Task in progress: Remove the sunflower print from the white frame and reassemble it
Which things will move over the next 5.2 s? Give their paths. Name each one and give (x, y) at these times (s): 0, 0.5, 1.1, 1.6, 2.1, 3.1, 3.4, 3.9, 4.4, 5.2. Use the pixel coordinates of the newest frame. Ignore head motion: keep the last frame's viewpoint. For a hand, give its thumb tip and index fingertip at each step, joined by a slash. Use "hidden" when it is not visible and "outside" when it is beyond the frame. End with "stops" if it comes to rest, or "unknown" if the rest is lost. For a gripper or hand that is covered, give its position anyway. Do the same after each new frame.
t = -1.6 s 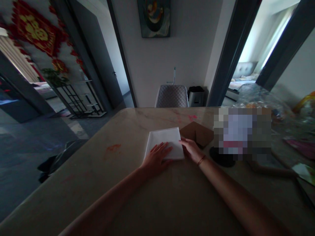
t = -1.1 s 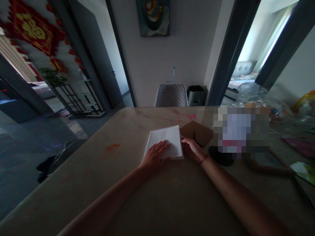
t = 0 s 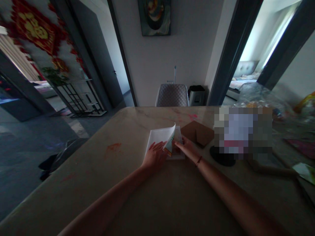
sunflower print: (163, 139) (161, 139) (164, 137) (165, 135) (164, 135) (155, 136) (155, 136) (148, 134) (156, 134) (165, 134)
left hand: (167, 151)/(170, 144) (167, 152)/(170, 151) (167, 151)/(168, 145) (156, 143)/(150, 133) (152, 139)/(152, 143) (142, 139)/(142, 143) (142, 139)/(142, 143) (136, 142)/(138, 146) (145, 143)/(147, 147) (149, 147)/(155, 149)
right hand: (173, 142)/(174, 138) (175, 139)/(174, 141) (177, 141)/(175, 139) (180, 138)/(178, 138) (178, 140)/(177, 139) (180, 140)/(178, 142) (181, 141)/(179, 142) (178, 143)/(176, 140) (166, 153)/(161, 142) (177, 143)/(170, 133)

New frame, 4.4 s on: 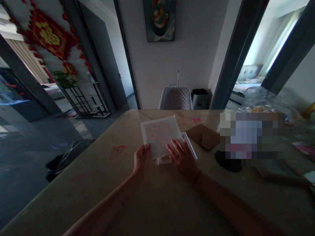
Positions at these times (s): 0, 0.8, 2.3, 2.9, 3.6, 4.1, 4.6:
sunflower print: (161, 137) (171, 137) (170, 149) (179, 141) (175, 145) stops
left hand: (151, 145)/(152, 149) (156, 149)/(160, 152) (154, 148)/(154, 151) (155, 151)/(156, 149) (158, 155)/(160, 151) stops
right hand: (172, 156)/(166, 145) (183, 146)/(176, 136) (186, 140)/(183, 141) (191, 138)/(191, 138) (188, 141)/(186, 141) (185, 145)/(187, 139) (199, 142)/(199, 135)

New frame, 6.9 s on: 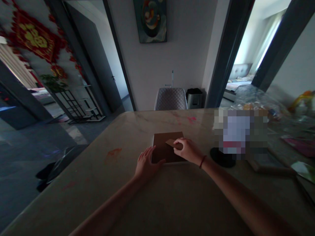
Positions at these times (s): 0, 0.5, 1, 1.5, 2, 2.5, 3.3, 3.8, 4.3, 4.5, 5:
white picture frame: (170, 149) (170, 149) (170, 149) (170, 149) (170, 149) (171, 151) (170, 146) (165, 146) (177, 152) (165, 137) (154, 137)
brown backing board with stand: (169, 147) (170, 149) (170, 150) (170, 150) (170, 150) (171, 150) (170, 145) (165, 145) (176, 150) (153, 135) (149, 134)
left hand: (163, 160)/(156, 146) (165, 166)/(157, 149) (167, 168)/(160, 151) (166, 168)/(160, 151) (166, 168)/(160, 151) (162, 161)/(159, 150) (160, 160)/(163, 149) (155, 158)/(163, 150) (159, 161)/(164, 153) (155, 153)/(156, 151) (147, 146)/(149, 143)
right hand: (175, 149)/(174, 145) (174, 150)/(173, 147) (174, 152)/(175, 151) (178, 147)/(178, 141) (179, 147)/(178, 141) (182, 143)/(182, 139) unknown

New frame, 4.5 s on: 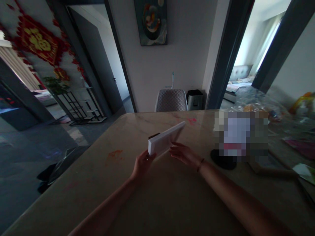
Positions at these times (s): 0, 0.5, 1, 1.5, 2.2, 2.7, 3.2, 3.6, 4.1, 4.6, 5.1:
sunflower print: hidden (154, 138) (158, 139) hidden hidden hidden hidden hidden (165, 154) (165, 153) (169, 145)
white picture frame: (165, 138) (154, 138) (158, 139) (156, 135) (166, 146) (167, 146) (176, 138) (155, 143) (165, 154) (165, 153) (169, 145)
brown backing board with stand: (154, 136) (150, 135) (146, 134) (142, 133) (166, 146) (167, 146) (176, 138) hidden hidden hidden hidden
left hand: (156, 155)/(157, 152) (148, 148)/(150, 144) (151, 149)/(151, 147) (150, 151)/(150, 148) (144, 148)/(140, 137) (153, 153)/(149, 152) (154, 155)/(155, 158) (136, 144)/(148, 142) (155, 151)/(148, 141) (164, 174)/(166, 159) (157, 159)/(156, 147)
right hand: (174, 148)/(173, 144) (174, 147)/(176, 147) (176, 143)/(177, 143) (186, 139)/(185, 140) (186, 142)/(187, 128) (183, 142)/(185, 149) (186, 132)/(190, 127) (181, 135)/(171, 136) (178, 147)/(179, 142) (178, 151)/(176, 145) (178, 149)/(179, 141)

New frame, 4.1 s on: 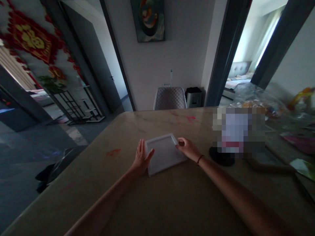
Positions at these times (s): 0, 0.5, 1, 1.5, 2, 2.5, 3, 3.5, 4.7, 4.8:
sunflower print: (163, 153) (164, 152) (167, 143) (166, 142) (166, 142) (166, 142) (167, 141) (164, 134) hidden hidden
white picture frame: (163, 153) (164, 152) (167, 143) (167, 141) (167, 141) (167, 144) (167, 141) (165, 134) (168, 141) (170, 143)
left hand: (153, 149)/(146, 140) (163, 172)/(165, 157) (156, 157)/(155, 145) (139, 144)/(140, 163) (144, 148)/(145, 145) (156, 158)/(156, 155) (156, 157)/(155, 154) (152, 152)/(151, 147) (150, 157)/(154, 150) (151, 158)/(155, 151)
right hand: (176, 145)/(177, 140) (177, 149)/(175, 143) (176, 147)/(178, 139) (191, 130)/(193, 148) (192, 133)/(193, 143) (184, 143)/(183, 140) (181, 145)/(184, 134) (180, 142)/(181, 132) (180, 141)/(178, 137) (177, 145)/(175, 139)

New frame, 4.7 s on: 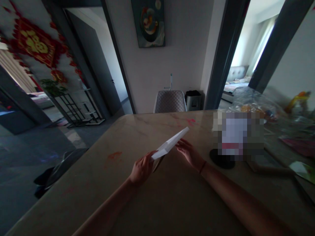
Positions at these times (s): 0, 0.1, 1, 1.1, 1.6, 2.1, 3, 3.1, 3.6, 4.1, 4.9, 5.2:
white picture frame: (170, 144) (171, 145) (157, 141) (157, 141) (159, 149) (159, 144) (168, 146) stops
brown backing board with stand: (158, 163) (160, 163) (157, 141) (157, 141) (159, 149) (159, 144) (168, 146) stops
left hand: (152, 159)/(156, 152) (153, 160)/(156, 154) (146, 149)/(147, 150) (147, 149)/(147, 149) (134, 143)/(134, 139) (141, 147)/(141, 145) (161, 163)/(154, 149) (161, 163)/(155, 149) (157, 162)/(155, 159) (157, 162)/(157, 162) (160, 161)/(163, 162) (160, 162)/(162, 162)
right hand: (181, 144)/(179, 140) (178, 147)/(176, 142) (176, 149)/(174, 146) (176, 150)/(174, 147) (180, 144)/(177, 140) (176, 147)/(175, 141) (184, 145)/(181, 142) (184, 146)/(181, 143) (174, 153)/(173, 143) (175, 150)/(172, 145) stops

